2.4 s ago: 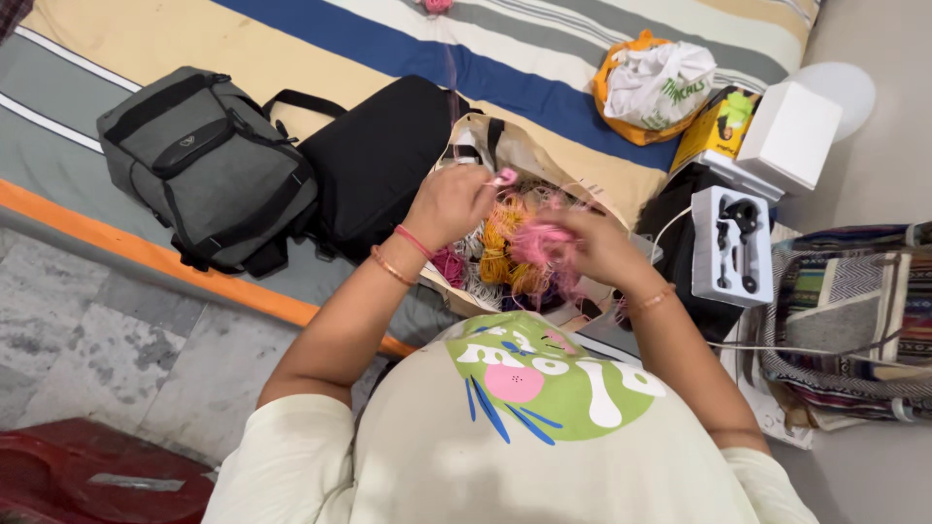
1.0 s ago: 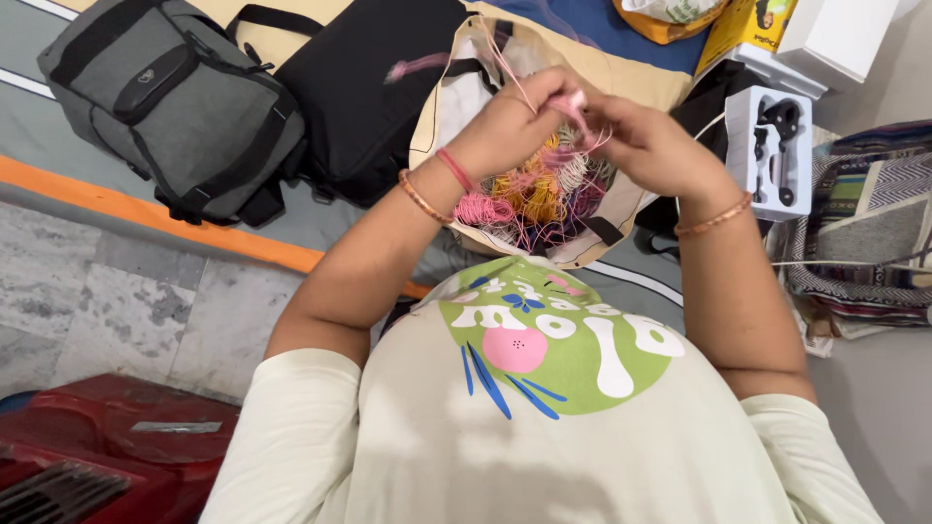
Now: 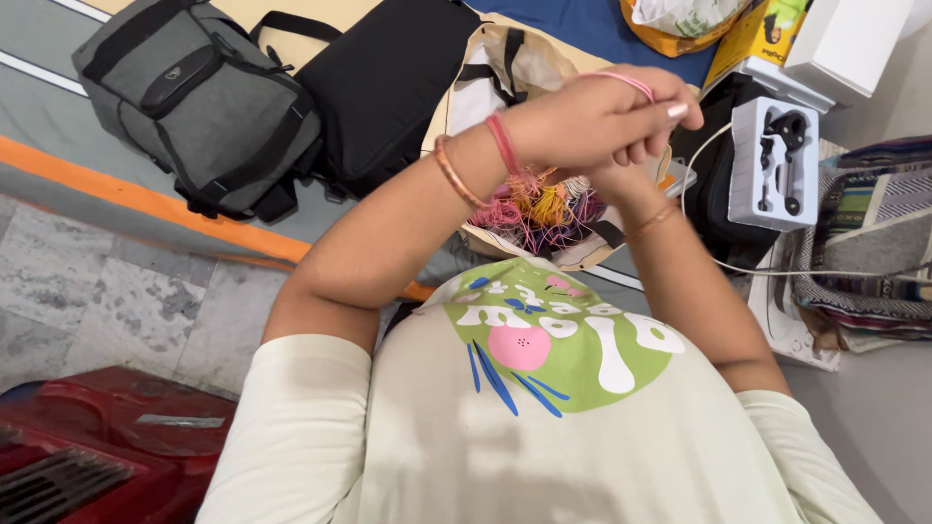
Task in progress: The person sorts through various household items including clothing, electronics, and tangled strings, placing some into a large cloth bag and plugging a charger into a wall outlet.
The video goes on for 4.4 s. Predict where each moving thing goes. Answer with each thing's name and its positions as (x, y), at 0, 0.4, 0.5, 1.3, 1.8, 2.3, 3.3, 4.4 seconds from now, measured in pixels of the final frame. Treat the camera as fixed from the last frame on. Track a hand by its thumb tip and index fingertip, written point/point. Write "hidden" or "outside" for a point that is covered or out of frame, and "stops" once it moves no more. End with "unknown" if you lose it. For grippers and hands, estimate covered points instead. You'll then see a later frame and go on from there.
beige cloth tote bag: (539, 182) (539, 182) (551, 149) (576, 170) (576, 170) (576, 170) (576, 170) (563, 173)
pink string bundle with plug: outside outside outside outside outside outside outside (640, 89)
left hand: (671, 107)/(678, 127) (519, 83)/(506, 93) (494, 102)/(479, 96) (410, 97)/(406, 65) (365, 97)/(412, 41) (361, 86)/(420, 40) (369, 91)/(421, 30) (493, 13)/(491, 26)
right hand: (568, 136)/(558, 122) (587, 161)/(585, 153) (583, 180)/(584, 156) (554, 138)/(562, 137) outside outside outside (603, 141)/(655, 67)

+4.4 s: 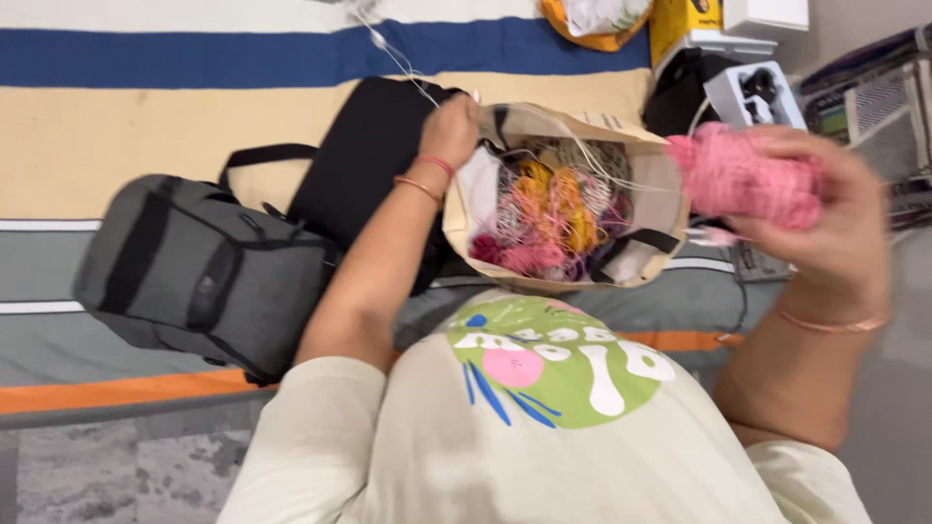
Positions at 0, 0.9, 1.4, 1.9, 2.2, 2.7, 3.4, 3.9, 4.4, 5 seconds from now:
beige cloth tote bag: (565, 196) (554, 191) (579, 215) (579, 215) (579, 215) (579, 215) (579, 215) (540, 199) (548, 192) (537, 201)
pink string bundle with plug: (750, 178) (588, 187) hidden hidden hidden hidden (593, 194) stops
white string bundle: outside outside outside outside (356, 26) (421, 48) outside (686, 156) (629, 261) (629, 261)
left hand: (479, 101)/(476, 110) (478, 183)/(485, 159) (401, 189)/(397, 140) (397, 178)/(408, 116) (399, 179)/(413, 118) (405, 177)/(414, 112) (446, 183)/(424, 142) (486, 148)/(461, 115) (523, 155)/(513, 122) (512, 146)/(505, 124)
right hand: (718, 223)/(748, 152) (594, 196)/(593, 175) (480, 100)/(475, 85) (392, 46)/(386, 22) (363, 52)/(343, 15) (425, 62)/(410, 53) (658, 9)/outside (696, 212)/(695, 188) (621, 237)/(602, 230) (622, 286)/(615, 248)

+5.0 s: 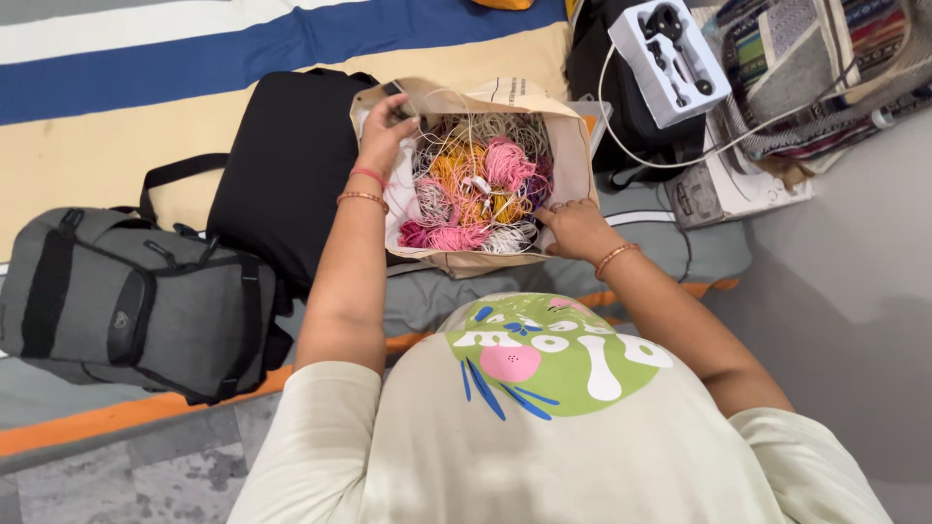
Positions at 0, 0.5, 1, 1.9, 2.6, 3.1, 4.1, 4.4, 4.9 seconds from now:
beige cloth tote bag: (473, 175) (479, 179) (481, 166) (487, 172) (480, 146) stops
white tray of black mount parts: (670, 58) (670, 58) (670, 58) (670, 58) (670, 58) (670, 58) (672, 66) (705, 39) outside
clear plastic case with orange label: (591, 124) (591, 124) (591, 124) (591, 124) (591, 124) (577, 123) (547, 114) (541, 64) (673, 26)
left hand: (420, 122)/(410, 100) (425, 134)/(435, 103) (386, 117)/(389, 81) (421, 83)/(421, 24) (442, 117)/(419, 60) (617, 167)/(593, 143) (572, 154)/(558, 107) (557, 88)/(532, 72) (672, 82)/(693, 44)
right hand: (550, 251)/(539, 213) (560, 206)/(552, 196) (551, 182)/(545, 158) (606, 49)/(595, 49) (487, 182)/(475, 150) (674, 171)/(663, 148) (700, 88)/(688, 98) (729, 71)/(717, 73) (844, 20)/(819, 16)

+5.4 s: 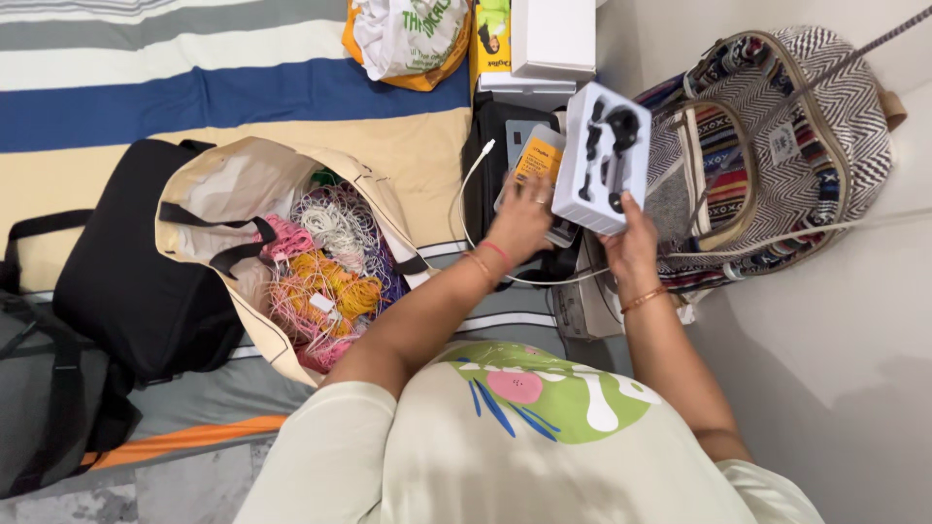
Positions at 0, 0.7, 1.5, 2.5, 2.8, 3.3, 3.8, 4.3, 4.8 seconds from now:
white tray of black mount parts: (603, 156) (542, 150) (542, 154) (556, 177) stops
clear plastic case with orange label: (539, 167) (499, 159) (499, 159) (499, 159) hidden hidden hidden hidden hidden
gray power adapter with black cord: (852, 58) (852, 58) (852, 58) (710, 346) (627, 311) (552, 252) hidden hidden hidden
white charger with cable: (757, 245) (757, 245) (757, 245) (772, 327) (670, 303) (564, 367) (713, 211) outside outside
left hand: (547, 245)/(547, 203) (519, 224)/(503, 181) (486, 232)/(474, 199) (633, 363)/(629, 353) (633, 288)/(642, 304) (568, 281)/(591, 284) (588, 294)/(547, 269) outside outside
right hand: (628, 196)/(618, 191) (575, 183)/(564, 182) (584, 171)/(591, 164) (520, 355)/(514, 330) (567, 381)/(643, 362) (626, 393)/(616, 380) (770, 249)/(750, 246) (686, 298)/(708, 264) (731, 359)/(750, 321)

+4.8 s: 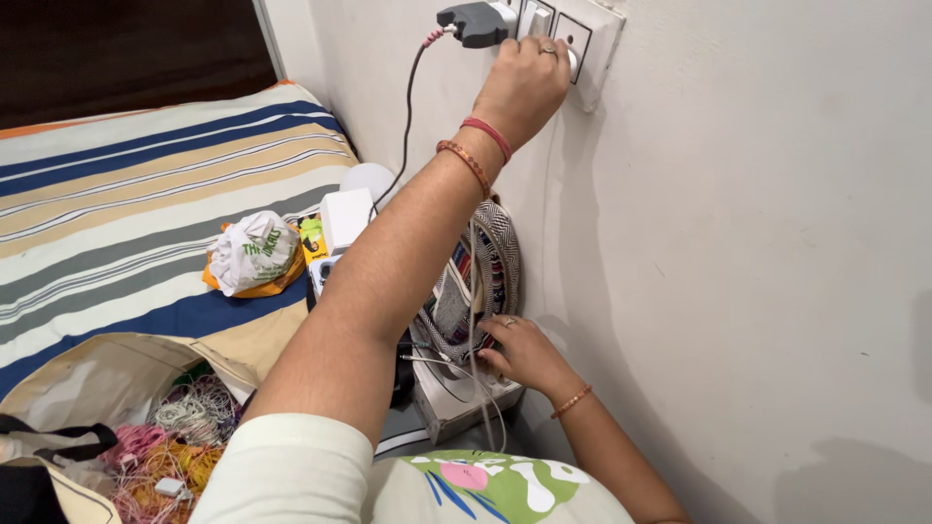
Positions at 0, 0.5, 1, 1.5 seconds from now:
gray power adapter with black cord: (476, 23) (496, 21) (495, 20) (362, 60)
white charger with cable: (569, 61) (547, 63) stops
left hand: (543, 71)/(549, 40) (479, 45)/outside (475, 28)/(475, 5) (376, 93)/(342, 52)
right hand: (483, 356)/(483, 327) (494, 364)/(493, 334) (525, 369)/(524, 344) (473, 295)/(475, 269)

